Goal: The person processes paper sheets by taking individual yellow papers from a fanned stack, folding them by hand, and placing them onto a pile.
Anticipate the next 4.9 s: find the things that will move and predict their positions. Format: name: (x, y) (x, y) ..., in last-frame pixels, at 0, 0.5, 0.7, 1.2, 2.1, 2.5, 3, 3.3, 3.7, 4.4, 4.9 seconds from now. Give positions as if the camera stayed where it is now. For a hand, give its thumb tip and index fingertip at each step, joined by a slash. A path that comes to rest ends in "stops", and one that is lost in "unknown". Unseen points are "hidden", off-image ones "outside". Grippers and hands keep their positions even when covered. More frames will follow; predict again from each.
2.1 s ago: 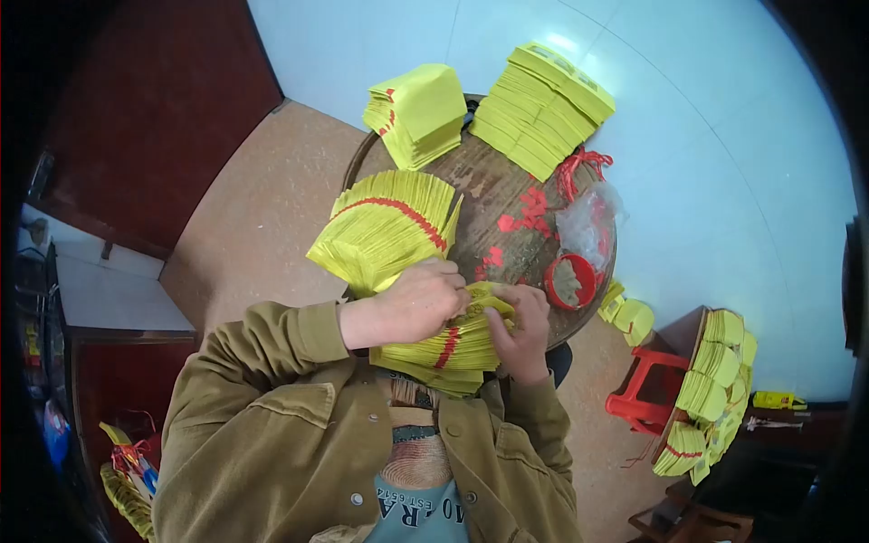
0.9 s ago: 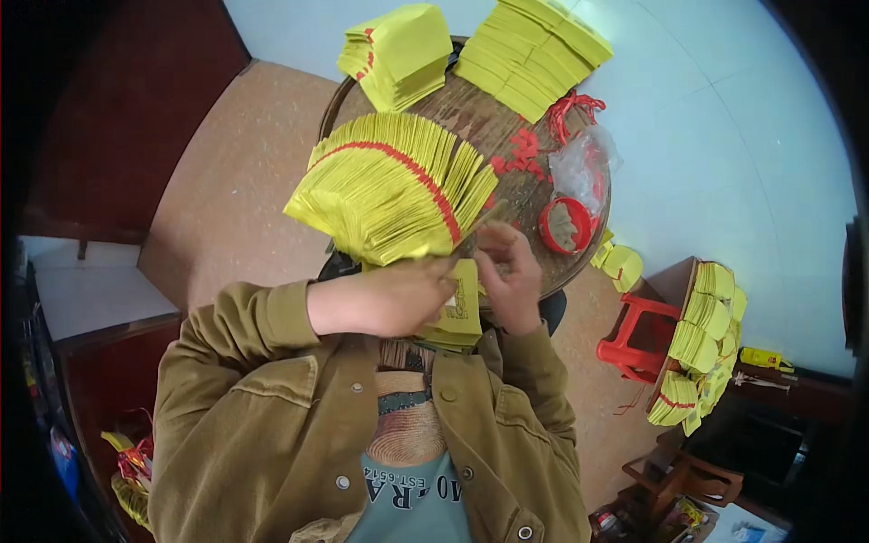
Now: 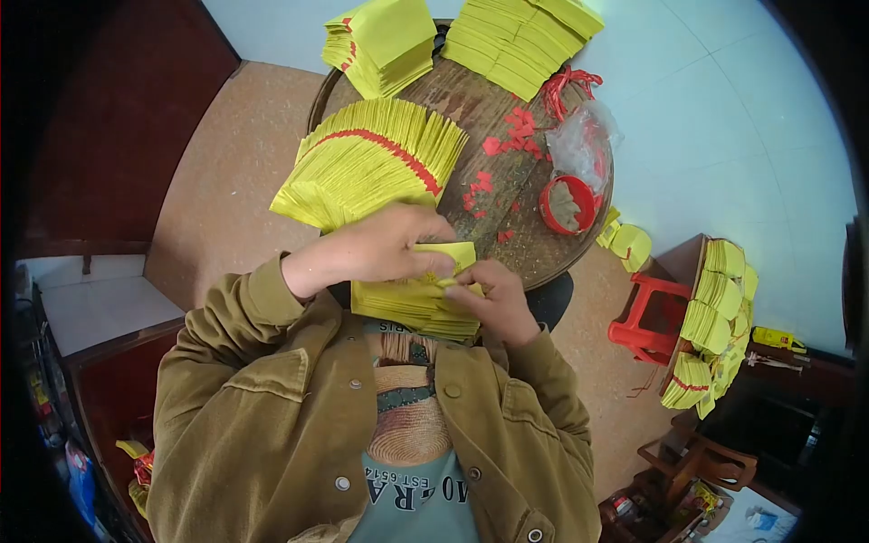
yellow paper sheet: (432, 271) (447, 257) (450, 251) (454, 201) (451, 190) (452, 193) (454, 226) (463, 233) (445, 239) (460, 233) (442, 201)
yellow paper sheet: hidden (426, 283) (426, 283) (426, 283) (426, 283) (426, 283) (426, 283) (426, 283) (426, 283) (426, 283) (439, 270)
small red paper piece: hidden hidden hidden hidden hidden (489, 189) (455, 232) (450, 246) (450, 238) (445, 216) (442, 200)
left hand: (431, 259)/(445, 245) (431, 253)/(431, 248) (431, 259)/(429, 259) (431, 221)/(421, 231) (422, 214)/(419, 223) (427, 220)/(425, 224) (438, 236)/(440, 237) (439, 256)/(434, 253) (443, 246)/(443, 232) (438, 244)/(444, 232) (434, 268)/(453, 235)
right hand: (456, 294)/(455, 283) (467, 263)/(468, 250) (462, 258)/(460, 239) (554, 227)/(560, 212) (495, 191)/(493, 170) (502, 205)/(503, 195) (458, 239)/(462, 223) (466, 244)/(471, 214) (453, 255)/(460, 221) (479, 242)/(481, 224) (446, 304)/(446, 285)

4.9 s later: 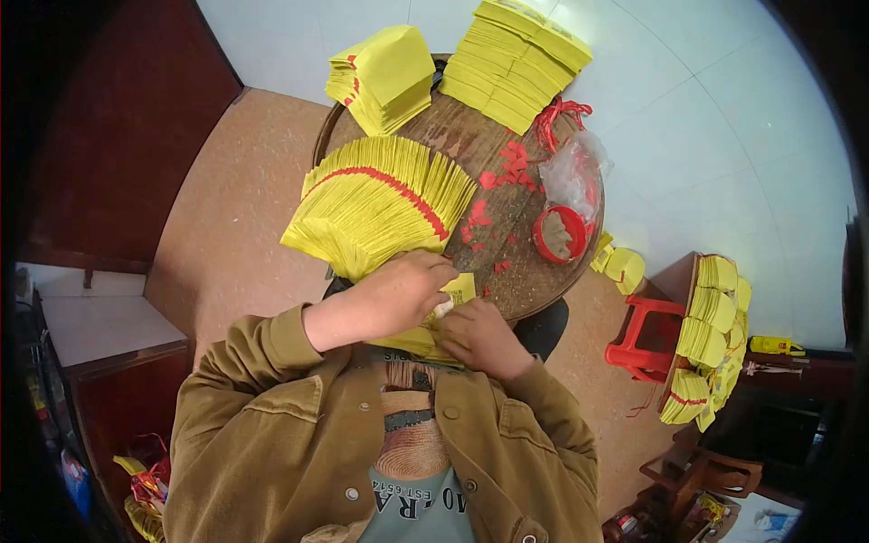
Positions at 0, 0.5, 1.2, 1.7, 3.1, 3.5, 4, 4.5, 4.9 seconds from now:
yellow paper sheet: (441, 301) (456, 275) (465, 235) (463, 229) (466, 262) (443, 237) hidden hidden hidden
yellow paper sheet: hidden (435, 313) (435, 313) (435, 313) (435, 313) (454, 311) (461, 280) (455, 280) (453, 234)
small red paper piece: hidden hidden hidden (494, 248) hidden (444, 235) hidden hidden hidden
left hand: (436, 299)/(454, 268) (435, 289)/(441, 274) (434, 259)/(431, 266) (435, 254)/(441, 251) (444, 276)/(451, 261) (436, 304)/(453, 280) (435, 305)/(446, 287) (436, 292)/(425, 294) (432, 260)/(426, 267)
right hand: (447, 333)/(447, 315) (467, 284)/(469, 274) (502, 238)/(505, 223) (490, 258)/(489, 252) (476, 279)/(482, 256) (469, 306)/(471, 285) (471, 287)/(472, 278) (461, 281)/(459, 266) (495, 236)/(496, 225)

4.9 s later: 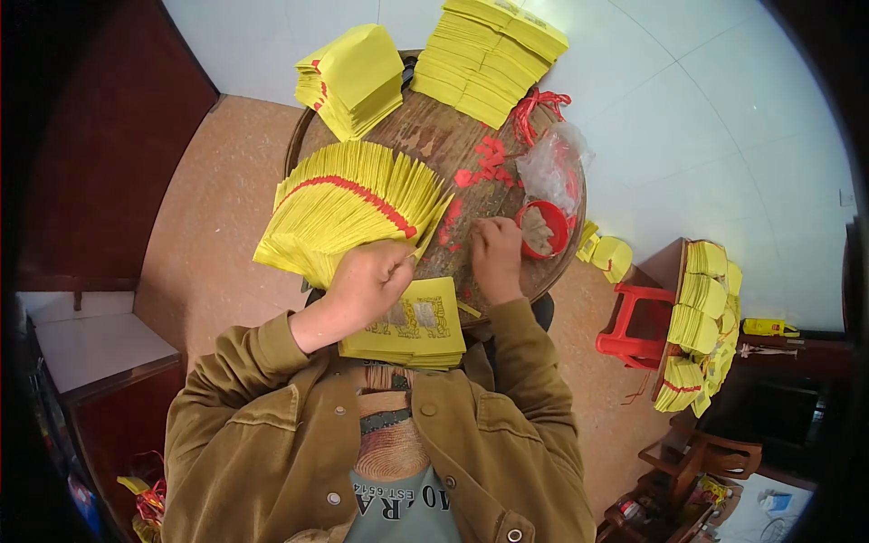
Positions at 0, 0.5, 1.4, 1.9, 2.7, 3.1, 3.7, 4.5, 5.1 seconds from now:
yellow paper sheet: (425, 240) (435, 239) (442, 277) (434, 282) (433, 256) (422, 246) hidden hidden hidden
yellow paper sheet: (410, 316) (410, 316) (410, 316) (410, 316) (410, 316) (417, 312) (426, 293) (427, 250) (435, 260)
small red paper piece: hidden (476, 239) (427, 285) (432, 280) (426, 263) (419, 245) hidden hidden hidden
left hand: (405, 269)/(399, 276) (411, 269)/(415, 265) (422, 299)/(421, 286) (424, 290)/(420, 282) (430, 341)/(444, 323) (415, 311)/(427, 280) (411, 287)/(412, 285) (406, 266)/(398, 275) (410, 273)/(415, 271)
right hand: (473, 235)/(473, 225) (473, 249)/(472, 238) (456, 280)/(469, 245) (434, 294)/(443, 263) (459, 257)/(462, 241) (431, 348)/(427, 333) (445, 298)/(445, 289) (467, 229)/(465, 215) (445, 282)/(443, 277)

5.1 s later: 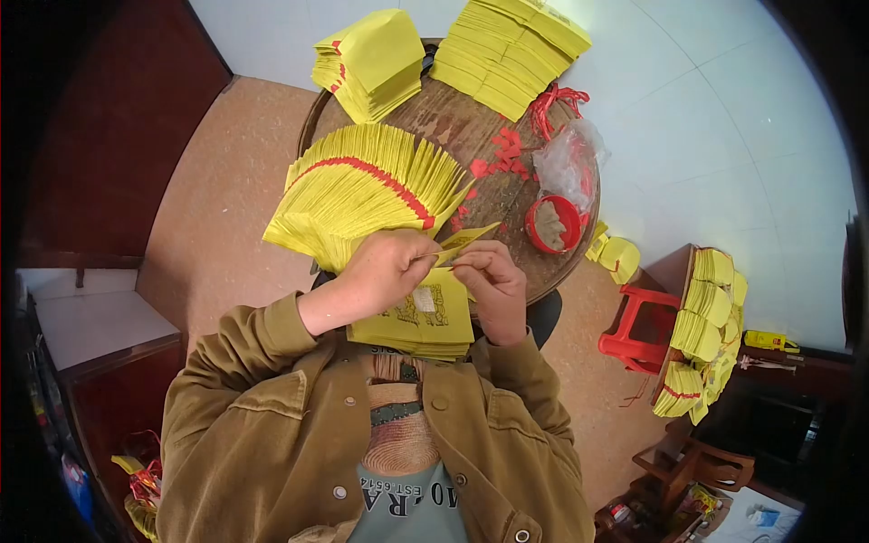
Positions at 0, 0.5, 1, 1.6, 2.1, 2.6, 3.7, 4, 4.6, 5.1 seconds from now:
yellow paper sheet: (451, 247) (446, 265) (432, 273) (454, 255) (433, 238) hidden hidden hidden hidden hidden
yellow paper sheet: (418, 310) (418, 310) (418, 310) (418, 310) (429, 302) (446, 273) (441, 280) (453, 273) (452, 217) (445, 256)
small red paper piece: (449, 265) (435, 278) (439, 273) (435, 253) (432, 236) hidden hidden hidden hidden hidden
small red paper piece: hidden hidden hidden hidden hidden hidden hidden hidden (492, 215) (441, 262)
left hand: (423, 259)/(428, 258) (422, 289)/(427, 283) (426, 280)/(431, 269) (435, 272)/(450, 256) (418, 306)/(433, 279) (433, 291)/(433, 274) (426, 278)/(416, 280) (431, 275)/(419, 279) (424, 251)/(422, 253) (427, 267)/(429, 265)
right hand: (458, 270)/(456, 265) (444, 280)/(452, 251) (443, 286)/(449, 254) (463, 274)/(469, 252) (435, 330)/(432, 313) (458, 279)/(456, 270) (456, 282)/(453, 270) (471, 258)/(473, 241) (491, 224)/(491, 212) (446, 271)/(450, 260)

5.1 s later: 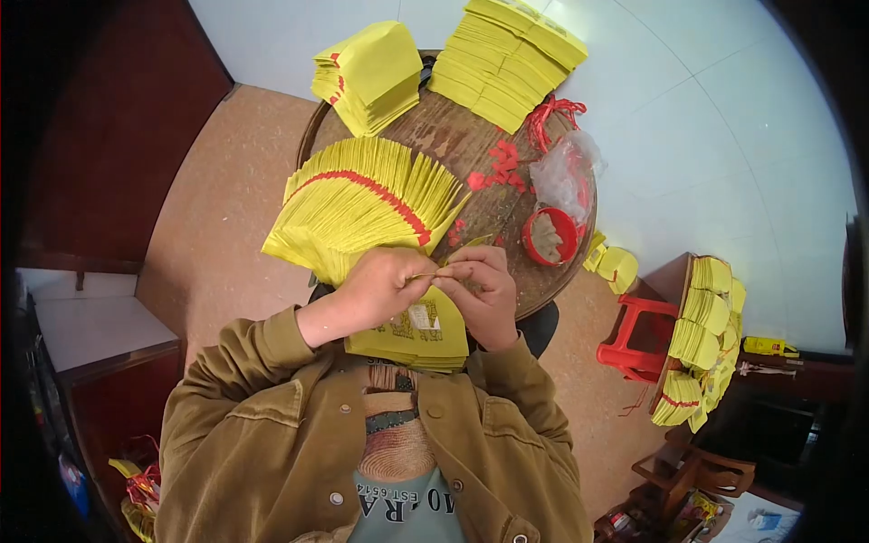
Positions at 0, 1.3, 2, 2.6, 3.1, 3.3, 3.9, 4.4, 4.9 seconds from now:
yellow paper sheet: (441, 270) (452, 270) (434, 247) hidden hidden hidden hidden hidden hidden
yellow paper sheet: (414, 324) (414, 324) (429, 312) (435, 286) (449, 279) (446, 245) (450, 240) (448, 240) (442, 272)
small red paper piece: (437, 276) hidden (431, 247) hidden hidden hidden hidden hidden hidden
small red paper piece: hidden hidden hidden hidden hidden hidden (475, 180) (490, 215) (439, 276)
left hand: (423, 281)/(425, 279) (430, 283)/(433, 278) (420, 309)/(439, 278) (418, 287)/(417, 280) (426, 287)/(416, 293) (418, 269)/(410, 276) (417, 271)/(417, 271) (420, 271)/(424, 265) (422, 287)/(429, 280)
right hand: (442, 285)/(446, 273) (464, 286)/(467, 268) (432, 347)/(434, 335) (454, 296)/(456, 285) (466, 276)/(473, 256) (530, 259)/(536, 244) (491, 210)/(490, 194) (488, 237)/(489, 216) (450, 285)/(450, 278)

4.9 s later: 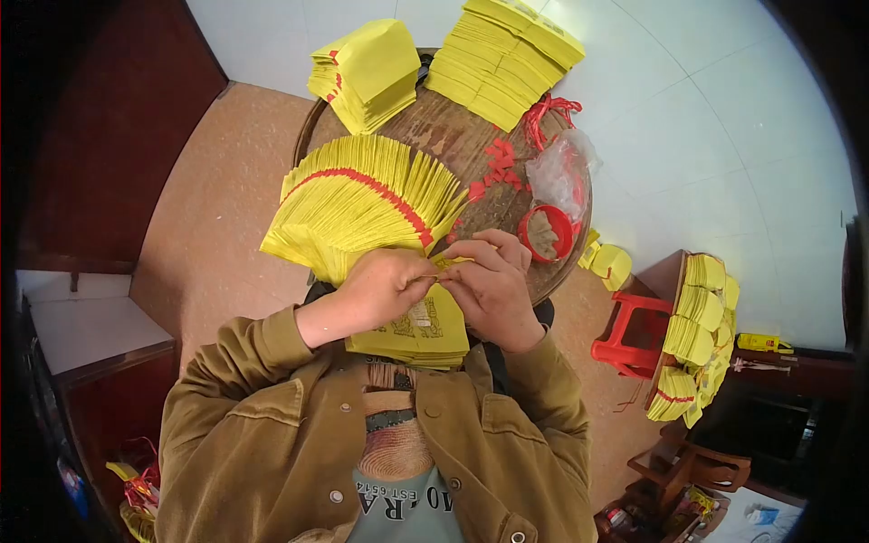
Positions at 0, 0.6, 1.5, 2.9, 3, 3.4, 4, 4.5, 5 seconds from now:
yellow paper sheet: (441, 269) (428, 280) (453, 264) (433, 248) hidden hidden hidden hidden hidden
yellow paper sheet: (414, 323) (414, 323) (414, 323) (438, 287) (439, 289) (451, 251) stops
small red paper piece: (439, 273) (432, 281) hidden (431, 246) hidden hidden hidden hidden hidden
right hand: (450, 281)/(449, 275) (442, 290)/(444, 260) (468, 283)/(469, 265) (456, 296)/(455, 279) (454, 292)/(453, 275) (493, 246)/(499, 224) (484, 228)/(484, 208) (473, 246)/(474, 230) (481, 258)/(481, 245)

